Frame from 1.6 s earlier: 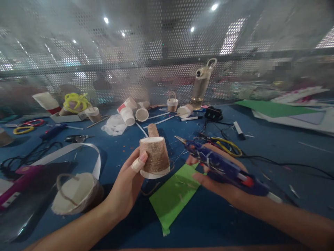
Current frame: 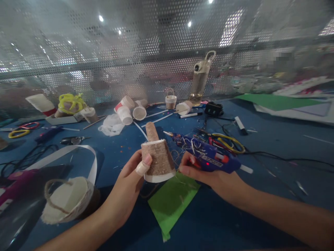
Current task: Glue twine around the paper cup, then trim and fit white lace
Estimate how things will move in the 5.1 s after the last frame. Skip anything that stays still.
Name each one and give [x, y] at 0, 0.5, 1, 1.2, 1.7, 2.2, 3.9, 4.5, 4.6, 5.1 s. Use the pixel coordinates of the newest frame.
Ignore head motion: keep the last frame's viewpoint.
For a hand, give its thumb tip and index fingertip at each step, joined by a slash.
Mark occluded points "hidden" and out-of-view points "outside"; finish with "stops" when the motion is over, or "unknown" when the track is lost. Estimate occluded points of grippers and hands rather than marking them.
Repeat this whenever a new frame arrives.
twine-wrapped paper cup: [158, 161] [160, 162] [161, 162] [161, 164] [151, 157] [147, 158] [143, 157] stops
blue hot glue gun: [206, 153] [204, 152] [204, 157] [206, 164] [208, 155] [213, 190] [215, 197] [216, 196] [217, 197] [214, 189]
jute twine strand: [177, 171] [179, 170] [179, 164] [178, 170] [175, 164] [164, 166] stops
left hand: [150, 154]/[156, 148] [151, 155]/[157, 148] [152, 156]/[159, 145] [159, 159]/[164, 149] [140, 152]/[147, 139] [139, 148]/[151, 144] [145, 153]/[142, 138] [142, 150]/[142, 138] [143, 149]/[143, 139] [137, 146]/[144, 138]
right hand: [179, 165]/[186, 172] [180, 165]/[186, 167] [179, 168]/[187, 166] [178, 174]/[186, 171] [185, 163]/[189, 156] [187, 201]/[190, 192] [200, 184]/[209, 186] [202, 190]/[209, 188] [200, 190]/[211, 189] [197, 188]/[211, 187]

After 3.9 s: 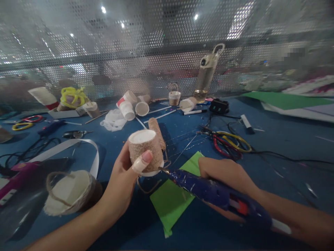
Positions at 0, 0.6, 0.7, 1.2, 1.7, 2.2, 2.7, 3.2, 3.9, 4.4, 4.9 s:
twine-wrapped paper cup: [146, 152] [146, 153] [147, 153] [147, 153] [150, 154] [147, 152] [157, 155] [158, 155] [156, 155] [160, 156] [164, 159]
blue hot glue gun: [220, 196] [221, 194] [222, 196] [220, 188] [221, 195] [219, 186] [220, 164] [215, 162] [227, 157] [213, 148] [211, 147]
jute twine strand: [168, 163] [168, 163] [168, 163] [168, 163] [168, 163] [168, 163] [168, 163] [179, 168] [180, 167] [181, 166] [182, 166]
left hand: [149, 148]/[145, 133] [145, 145]/[145, 133] [146, 144]/[146, 134] [140, 140]/[147, 133] [142, 142]/[151, 135] [136, 139]/[148, 135] [148, 143]/[157, 138] [150, 145]/[157, 140] [152, 145]/[155, 141] [151, 145]/[159, 144] [154, 148]/[163, 143]
right hand: [204, 182]/[214, 185] [206, 188]/[214, 187] [204, 187]/[216, 188] [201, 186]/[217, 185] [205, 192]/[216, 190] [199, 185]/[216, 185] [184, 177]/[188, 155] [185, 170]/[187, 163] [188, 168]/[194, 164] [185, 164]/[192, 167] [186, 162]/[189, 161]

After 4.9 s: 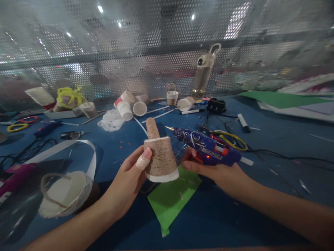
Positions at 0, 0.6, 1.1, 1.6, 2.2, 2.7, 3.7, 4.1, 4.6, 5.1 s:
twine-wrapped paper cup: [161, 159] [163, 162] [151, 153] [150, 149] [144, 148] [144, 150] [143, 150] [145, 152] [142, 151] [146, 152]
blue hot glue gun: [207, 146] [209, 151] [206, 150] [212, 158] [222, 171] [222, 187] [222, 187] [225, 194] [223, 188] [226, 195]
jute twine strand: [179, 165] [179, 166] [174, 162] [173, 165] [173, 169] [174, 150] stops
left hand: [151, 148]/[161, 143] [157, 151]/[168, 145] [141, 146]/[150, 135] [141, 144]/[148, 135] [131, 139]/[142, 129] [133, 142]/[142, 130] [132, 144]/[141, 131] [134, 146]/[144, 135] [128, 140]/[138, 135] [134, 144]/[142, 141]

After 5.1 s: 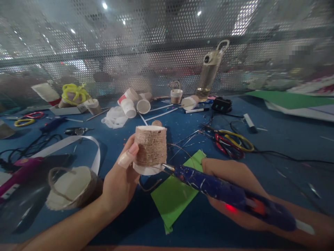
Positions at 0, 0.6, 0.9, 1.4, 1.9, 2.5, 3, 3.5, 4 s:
twine-wrapped paper cup: [151, 149] [150, 149] [149, 148] [149, 148] [150, 147] [146, 144] [160, 152] [160, 152] [163, 154]
blue hot glue gun: [233, 195] [230, 192] [230, 191] [231, 191] [232, 190] [249, 179] [228, 181] [237, 179] [235, 163]
jute twine strand: [181, 149] [181, 149] [181, 149] [181, 149] [181, 149] [181, 149] [183, 175] [184, 171] [187, 168]
left hand: [139, 140]/[147, 138] [142, 142]/[149, 132] [139, 141]/[148, 135] [138, 139]/[145, 134] [139, 139]/[146, 132] [136, 137]/[142, 130] [152, 144]/[156, 135] [149, 144]/[153, 135] [149, 147]/[155, 135]
right hand: [205, 193]/[219, 194] [206, 191]/[220, 193] [207, 189]/[219, 192] [206, 189]/[218, 191] [207, 190]/[214, 191] [210, 170]/[227, 180] [187, 185]/[195, 163] [194, 180]/[205, 176] [194, 172]/[211, 170]

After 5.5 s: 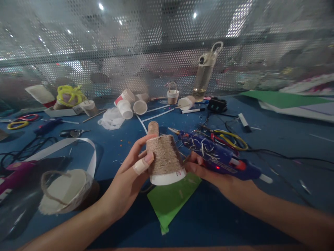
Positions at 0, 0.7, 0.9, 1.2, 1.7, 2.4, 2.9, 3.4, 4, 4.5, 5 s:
twine-wrapped paper cup: [165, 160] [145, 144] [147, 146] [156, 156] [156, 164] [144, 155] [141, 154] [143, 155] stops
blue hot glue gun: [217, 154] [225, 150] [223, 150] [221, 155] [218, 157] [229, 180] [224, 190] [225, 199] [225, 199] [226, 190] [226, 196]
jute twine strand: [184, 161] [177, 147] [179, 149] [178, 150] [176, 148] [170, 168] [173, 148] stops
left hand: [151, 151]/[156, 138] [132, 138]/[135, 126] [133, 140]/[138, 127] [143, 147]/[151, 133] [149, 148]/[154, 138] [138, 144]/[141, 129] [139, 146]/[138, 130] [143, 149]/[140, 133] [141, 149]/[139, 132] [133, 143]/[139, 129] [135, 142]/[144, 130]
right hand: [186, 165]/[195, 164] [190, 155]/[196, 154] [190, 156]/[200, 158] [186, 161]/[187, 152] [186, 168]/[188, 159] [197, 179]/[200, 181] [199, 188]/[211, 188] [201, 189]/[213, 191] [200, 190]/[214, 192] [201, 186]/[215, 189] [200, 191]/[217, 192]

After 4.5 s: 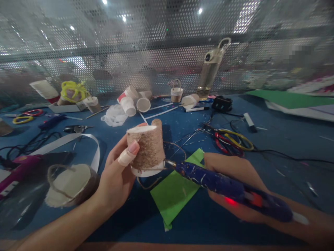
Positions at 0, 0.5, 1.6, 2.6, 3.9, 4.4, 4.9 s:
twine-wrapped paper cup: [147, 151] [148, 151] [160, 157] [163, 158] [170, 165] [167, 164] [167, 159]
blue hot glue gun: [232, 189] [232, 195] [229, 180] [230, 158] [225, 161] [224, 158] [222, 154]
jute twine strand: [178, 147] [178, 147] [183, 174] [187, 168] [191, 165] [190, 164] [188, 162]
left hand: [138, 139]/[144, 125] [140, 138]/[149, 127] [153, 145]/[154, 134] [157, 148]/[156, 134] [161, 161]/[160, 137] [167, 167]/[163, 137] [161, 157]/[159, 133]
right hand: [205, 184]/[220, 188] [205, 189]/[222, 191] [190, 178]/[194, 167] [191, 168]/[196, 166] [193, 170]/[197, 166] unknown

